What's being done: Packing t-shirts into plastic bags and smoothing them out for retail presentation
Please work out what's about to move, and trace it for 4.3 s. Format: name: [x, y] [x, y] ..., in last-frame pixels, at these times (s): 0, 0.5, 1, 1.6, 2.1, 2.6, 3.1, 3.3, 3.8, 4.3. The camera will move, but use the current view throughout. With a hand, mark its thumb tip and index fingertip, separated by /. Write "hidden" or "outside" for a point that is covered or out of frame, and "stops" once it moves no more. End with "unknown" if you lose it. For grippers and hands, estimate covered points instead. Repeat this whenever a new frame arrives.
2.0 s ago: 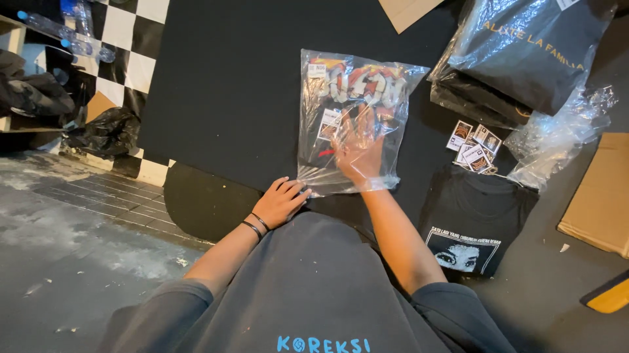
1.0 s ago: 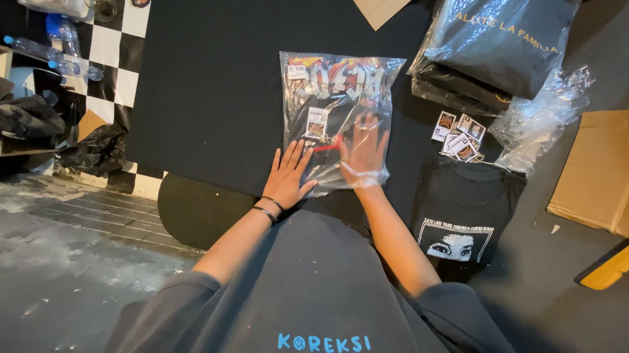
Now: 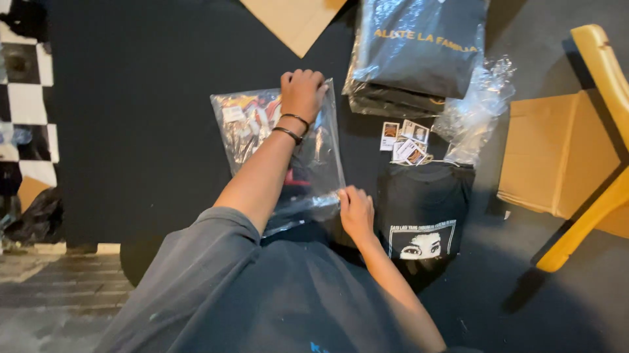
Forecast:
black AC/DC t-shirt in clear plastic bag: [285, 155] [283, 159] [289, 161] [290, 158] [285, 174] [284, 167] [286, 161] [286, 160] [287, 167] [283, 171]
left hand: [327, 91]/[321, 86] [263, 138]/[240, 115] [248, 165]/[248, 167] [237, 169]/[235, 171] [256, 179]/[240, 158] [277, 152]/[258, 122] [286, 127]/[268, 94] [285, 128]/[266, 94] [279, 187]/[272, 157] [239, 207]/[228, 181]
right hand: [340, 194]/[344, 202] [323, 178]/[338, 161] [339, 173]/[340, 176] [335, 182]/[340, 183] [306, 189]/[319, 171] [280, 162]/[292, 133] [293, 128]/[314, 100] [293, 128]/[315, 100] [293, 181]/[301, 155] [331, 202]/[344, 180]

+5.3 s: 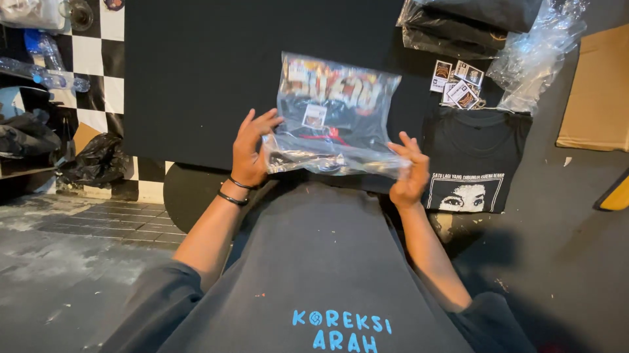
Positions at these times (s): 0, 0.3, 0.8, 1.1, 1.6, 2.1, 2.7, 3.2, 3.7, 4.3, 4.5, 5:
black AC/DC t-shirt in clear plastic bag: [334, 118] [349, 133] [325, 119] [326, 110] [329, 106] [328, 107] [324, 114] [325, 123] stops
left hand: [271, 135]/[275, 137] [254, 93]/[265, 103] [283, 67]/[272, 54] [277, 55]/[268, 46] [321, 79]/[314, 73] [324, 77]/[311, 51] [288, 73]/[289, 69] [284, 105]/[280, 109] [277, 55]/[271, 68] [273, 70]/[273, 69] [276, 73]/[271, 74] [348, 96]/[355, 70]
right hand: [407, 169]/[398, 158] [427, 130]/[424, 117] [381, 79]/[390, 72] [381, 70]/[384, 72] [340, 90]/[353, 70] [344, 88]/[361, 59] [374, 78]/[375, 79] [370, 112]/[370, 109] [382, 82]/[381, 93] [383, 88]/[382, 92] [384, 92]/[385, 95] [380, 104]/[382, 103]

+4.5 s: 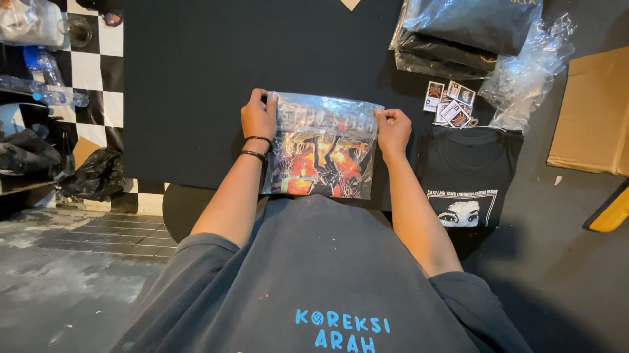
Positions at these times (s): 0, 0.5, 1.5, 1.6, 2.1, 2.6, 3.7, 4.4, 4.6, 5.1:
left hand: [274, 99]/[268, 99] [345, 118]/[351, 94] [381, 112]/[379, 114] [380, 113]/[380, 112] [315, 89]/[310, 69] [319, 118]/[311, 90] [325, 158]/[316, 127] [322, 150]/[311, 130] [326, 121]/[316, 92] [323, 121]/[312, 90]
right hand: [380, 112]/[381, 115] [376, 125]/[378, 124] [375, 138]/[375, 138] [377, 137]/[376, 139] [374, 114]/[388, 99] [346, 124]/[359, 100] [324, 162]/[340, 134] [333, 159]/[347, 138] [339, 122]/[357, 97] [338, 121]/[355, 96]

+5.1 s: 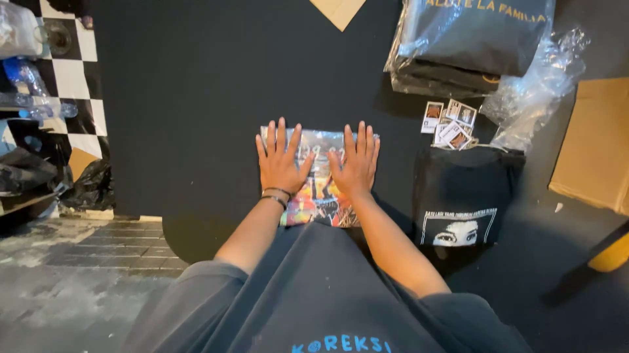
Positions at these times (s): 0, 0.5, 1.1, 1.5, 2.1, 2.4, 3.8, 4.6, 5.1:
black AC/DC t-shirt in clear plastic bag: [318, 176] [320, 177] [318, 178] [324, 168] [318, 160] [317, 164] [364, 161] [332, 164] [318, 222]
left hand: [313, 154]/[300, 125] [315, 154]/[301, 125] [293, 142]/[297, 126] [287, 138]/[291, 130] [288, 202]/[291, 195] [289, 212]/[277, 202] [310, 147]/[298, 133] [315, 169]/[308, 156] [311, 222]/[324, 204]
right hand: [329, 152]/[346, 126] [330, 151]/[346, 128] [346, 157]/[353, 134] [370, 146]/[372, 130] [357, 203]/[351, 195] [359, 216]/[363, 200] [384, 197]/[387, 198] [359, 214]/[390, 208] [344, 210]/[346, 183]

